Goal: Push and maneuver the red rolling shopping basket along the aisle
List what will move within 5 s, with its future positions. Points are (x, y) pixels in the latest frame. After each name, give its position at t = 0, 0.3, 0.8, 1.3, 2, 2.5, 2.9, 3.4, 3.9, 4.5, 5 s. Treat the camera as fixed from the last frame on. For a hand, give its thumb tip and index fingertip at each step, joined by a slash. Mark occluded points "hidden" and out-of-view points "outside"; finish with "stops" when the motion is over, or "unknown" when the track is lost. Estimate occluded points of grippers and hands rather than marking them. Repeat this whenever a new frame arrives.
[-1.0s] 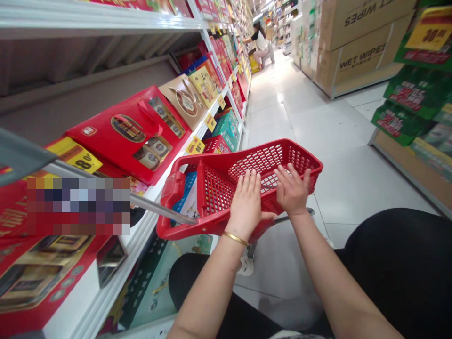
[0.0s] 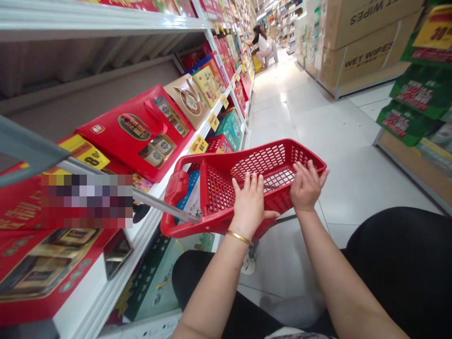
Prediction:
right hand: (295, 176)/(290, 166) (274, 187)/(267, 178) (271, 191)/(265, 181) (272, 191)/(266, 181) (287, 182)/(284, 169) (299, 180)/(297, 166) (295, 183)/(293, 168) (295, 183)/(289, 170) (294, 181)/(289, 168) (304, 178)/(302, 163) (274, 188)/(270, 178)

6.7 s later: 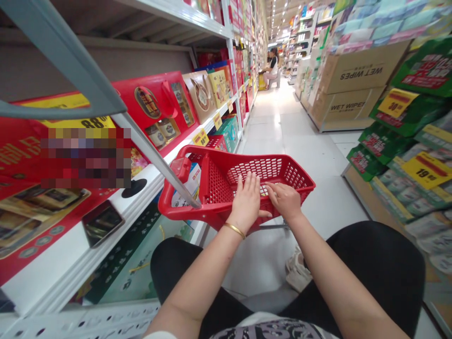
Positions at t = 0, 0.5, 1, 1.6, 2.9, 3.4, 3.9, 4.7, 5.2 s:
left hand: (273, 211)/(259, 177) (266, 212)/(259, 176) (276, 205)/(261, 175) (274, 202)/(258, 174) (277, 203)/(262, 175) (277, 202)/(262, 175) (278, 202)/(262, 175) stops
right hand: (268, 189)/(267, 184) (263, 195)/(260, 181) (263, 194)/(262, 180) (267, 194)/(266, 181) (275, 191)/(273, 180) (273, 196)/(275, 182) (269, 197)/(273, 185) (273, 194)/(278, 183) (268, 197)/(275, 187)

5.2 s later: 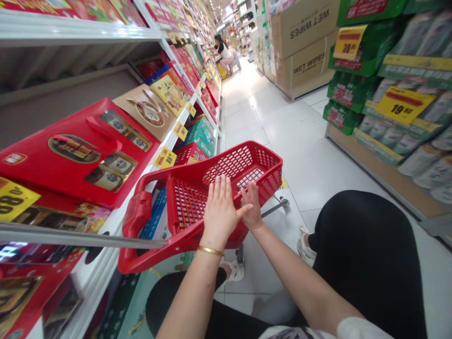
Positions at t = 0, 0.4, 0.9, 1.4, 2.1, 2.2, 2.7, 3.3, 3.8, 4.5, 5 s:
right hand: (243, 200)/(242, 188) (241, 194)/(242, 181) (237, 194)/(239, 179) (240, 194)/(244, 181) (263, 182)/(260, 169) (282, 176)/(288, 161) (247, 182)/(243, 175) (244, 184)/(233, 176) (245, 185)/(237, 176) (247, 183)/(238, 173) (256, 174)/(249, 166)

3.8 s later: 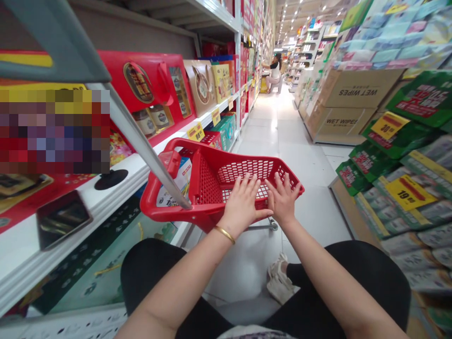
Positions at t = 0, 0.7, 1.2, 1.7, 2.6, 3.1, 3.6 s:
red rolling shopping basket: (223, 187) (223, 186) (224, 187) (223, 187) (224, 188) (232, 184) (229, 184)
left hand: (273, 209)/(260, 180) (275, 210)/(258, 178) (275, 211)/(261, 181) (275, 211)/(260, 180) (272, 214)/(256, 188) (265, 216)/(256, 191) (254, 201)/(249, 191)
right hand: (269, 192)/(265, 181) (271, 191)/(267, 179) (281, 188)/(277, 178) (279, 189)/(273, 180) (276, 190)/(270, 187) (291, 192)/(287, 192) (282, 195)/(279, 192)

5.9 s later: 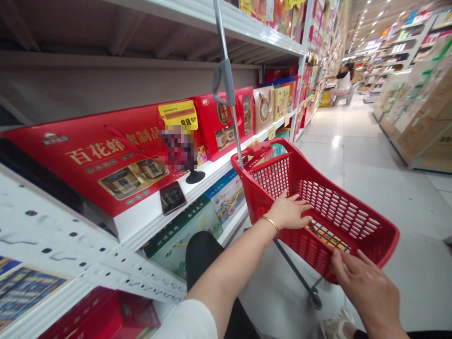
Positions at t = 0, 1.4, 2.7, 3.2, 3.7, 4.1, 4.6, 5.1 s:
red rolling shopping basket: (309, 209) (296, 197) (295, 194) stops
left hand: (313, 218)/(313, 208) (309, 224)/(304, 209) (305, 240)/(298, 218) (314, 252)/(298, 216) (317, 257)/(300, 215) stops
right hand: (343, 258)/(332, 253) (306, 250)/(299, 240) (309, 245)/(306, 229) (301, 242)/(295, 229) (308, 240)/(301, 233) (331, 239)/(323, 233) (324, 240)/(316, 232) (322, 241)/(315, 234)

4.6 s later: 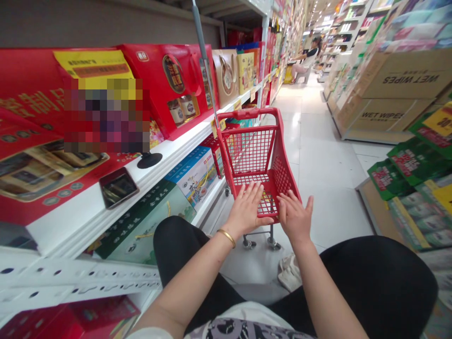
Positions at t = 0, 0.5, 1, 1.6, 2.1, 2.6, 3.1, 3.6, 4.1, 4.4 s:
right hand: (280, 204)/(275, 198) (279, 204)/(274, 200) (276, 204)/(272, 199) (281, 202)/(278, 198) (281, 201)/(277, 197) (281, 201)/(276, 195) (269, 205)/(270, 191) (284, 202)/(286, 187) (283, 202)/(283, 190) (260, 210)/(257, 198)

